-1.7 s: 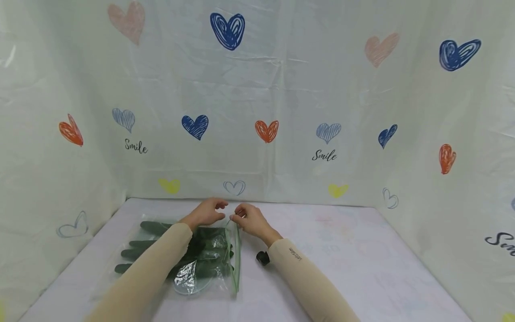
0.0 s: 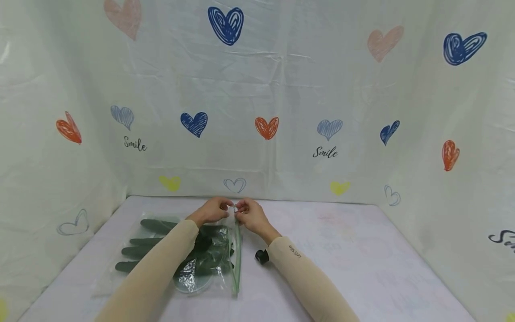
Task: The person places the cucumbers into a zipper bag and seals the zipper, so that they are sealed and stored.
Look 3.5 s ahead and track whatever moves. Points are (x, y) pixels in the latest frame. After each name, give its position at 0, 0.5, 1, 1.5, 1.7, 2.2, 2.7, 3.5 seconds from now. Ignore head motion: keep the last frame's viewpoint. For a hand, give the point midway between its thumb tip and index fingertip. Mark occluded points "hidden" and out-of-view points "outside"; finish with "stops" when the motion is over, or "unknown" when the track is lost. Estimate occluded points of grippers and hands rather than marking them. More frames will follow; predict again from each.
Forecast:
right hand: (232, 213) (233, 214) (232, 214) (232, 220) (231, 224) (231, 237) (232, 253) (232, 274)

